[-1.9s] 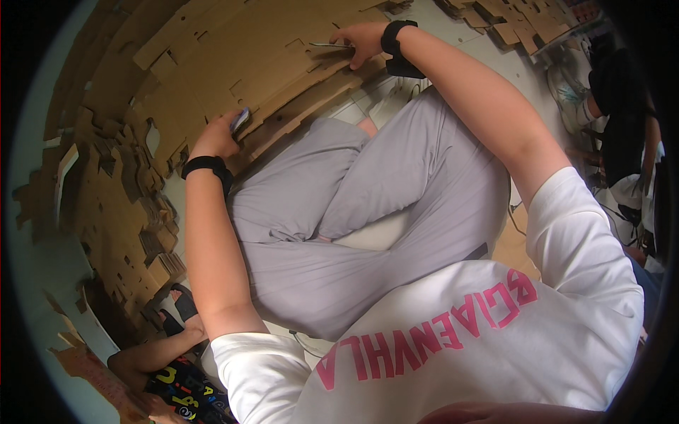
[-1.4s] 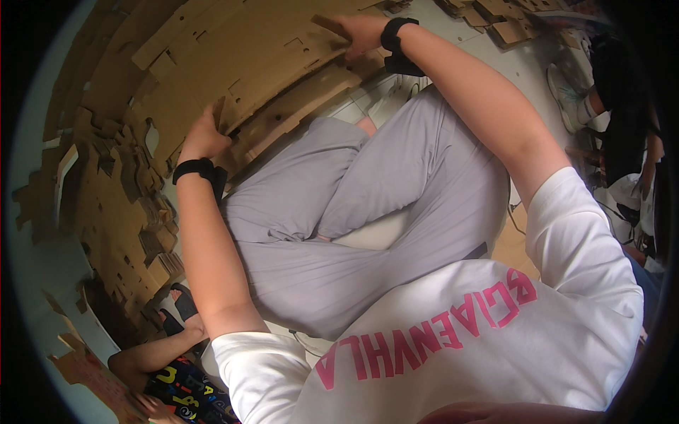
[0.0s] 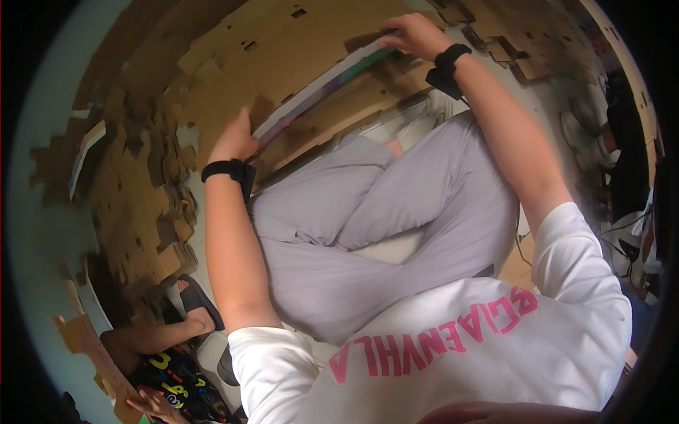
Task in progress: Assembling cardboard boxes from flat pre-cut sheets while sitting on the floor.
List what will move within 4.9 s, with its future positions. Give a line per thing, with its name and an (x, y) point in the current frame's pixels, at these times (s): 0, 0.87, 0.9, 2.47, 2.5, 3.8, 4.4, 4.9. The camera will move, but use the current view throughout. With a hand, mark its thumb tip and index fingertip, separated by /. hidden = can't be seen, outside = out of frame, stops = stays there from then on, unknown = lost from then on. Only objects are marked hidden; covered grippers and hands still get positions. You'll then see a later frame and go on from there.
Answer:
pre-cut cardboard box sheet with colorful printed side: (292, 79) (312, 72) (312, 73) (308, 70) (307, 70) (318, 71) stops
left hand: (258, 143)/(247, 112) (267, 154)/(260, 123) (267, 152)/(258, 120) (247, 105)/(243, 118) (247, 105)/(242, 119) (290, 108)/(289, 101) (295, 112)/(292, 109) (293, 114)/(293, 112)
right hand: (383, 44)/(382, 30) (416, 79)/(393, 34) (415, 78)/(392, 33) (379, 46)/(383, 30) (379, 46)/(383, 31) (390, 59)/(394, 50) (390, 59)/(390, 51) (386, 59)/(385, 50)

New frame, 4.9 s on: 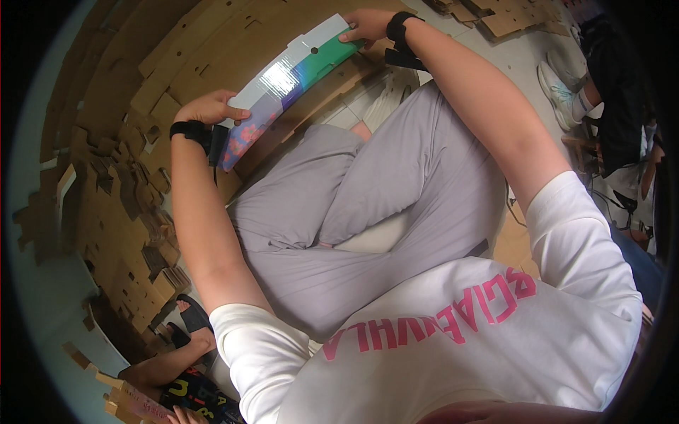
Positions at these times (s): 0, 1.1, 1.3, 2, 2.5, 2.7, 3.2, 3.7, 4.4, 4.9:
pre-cut cardboard box sheet with colorful printed side: (265, 70) (265, 63) (261, 55) (267, 46) (271, 37) (272, 36) (260, 46) (237, 73) (253, 66) (267, 73)
left hand: (249, 117)/(250, 114) (288, 75)/(277, 57) (311, 66)/(303, 57) (303, 65)/(304, 59) (307, 73)/(307, 66) (307, 73)/(311, 68) (268, 66)/(256, 41) (194, 144)/(196, 152) (207, 122)/(205, 125) (235, 158)/(221, 144)
right hand: (338, 39)/(338, 29) (335, 42)/(335, 31) (334, 44)/(333, 32) (330, 50)/(327, 39) (332, 51)/(328, 40) (331, 51)/(327, 40) (323, 45)/(324, 35) (324, 39)/(325, 30) (326, 30)/(328, 9) (326, 19)/(343, 28)

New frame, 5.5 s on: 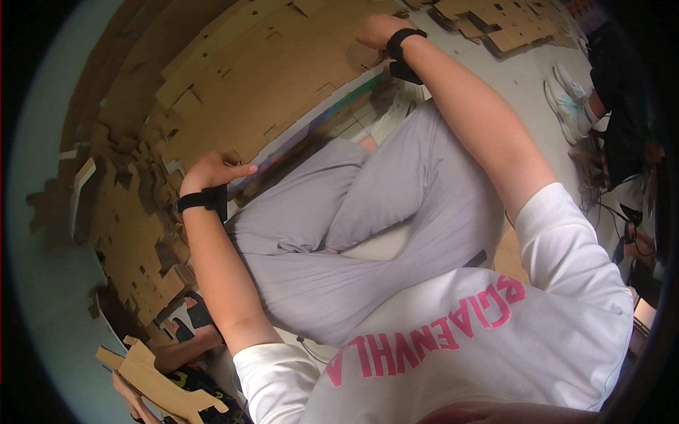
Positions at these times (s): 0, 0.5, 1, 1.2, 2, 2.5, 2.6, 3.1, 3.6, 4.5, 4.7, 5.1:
pre-cut cardboard box sheet with colorful printed side: (276, 90) (274, 104) (274, 104) (273, 104) (270, 91) (273, 99) (285, 102) (284, 83) (279, 75) (273, 77) stops
left hand: (248, 172)/(228, 168) (237, 152)/(222, 154) (244, 159)/(231, 163) (244, 156)/(230, 162) (272, 171)/(266, 149) (278, 174)/(267, 155) (275, 174)/(267, 155) (260, 163)/(254, 149) (252, 160)/(247, 145) stops
right hand: (362, 33)/(374, 37) (339, 60)/(345, 52) (349, 73)/(366, 66) (347, 72)/(362, 65) outside (308, 15)/(306, 12) (333, 11)/(336, 9) (587, 57)/(604, 50) (636, 186)/(643, 184) (538, 227)/(539, 223) (540, 218)/(541, 217) (532, 164)/(534, 163)

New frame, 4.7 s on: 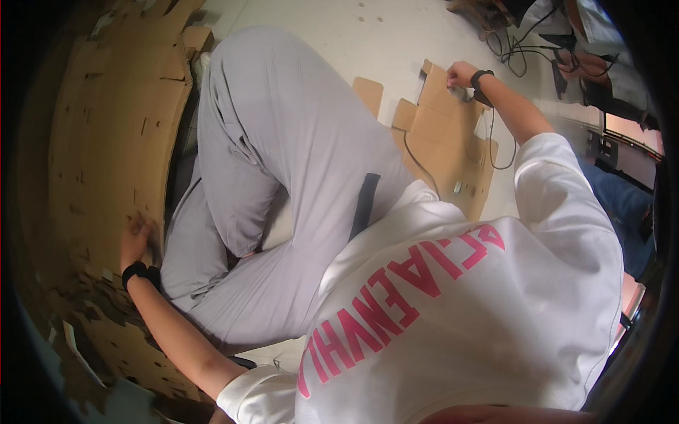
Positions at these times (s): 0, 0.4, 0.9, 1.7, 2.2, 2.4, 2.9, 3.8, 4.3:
pre-cut cardboard box sheet with colorful printed side: (115, 143) (114, 144) (114, 146) (110, 156) (118, 173) (118, 171) (123, 164) (121, 159) (118, 166)
left hand: (149, 223)/(138, 213) (148, 222)/(138, 212) (147, 219)/(137, 210) (151, 216)/(142, 210) (161, 214)/(148, 210) (164, 213)/(150, 210) (167, 218)/(150, 209) stops
right hand: (449, 82)/(450, 81) (404, 37)/(406, 35) (455, 55)/(458, 50) (438, 119)/(430, 105) unknown

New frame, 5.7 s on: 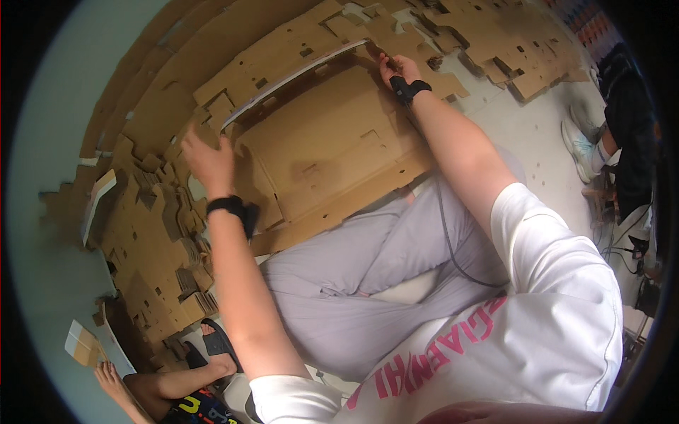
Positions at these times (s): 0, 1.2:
left hand: (223, 136)/(198, 121) (250, 145)/(244, 131)
right hand: (392, 56)/(383, 54) (359, 56)/(358, 60)

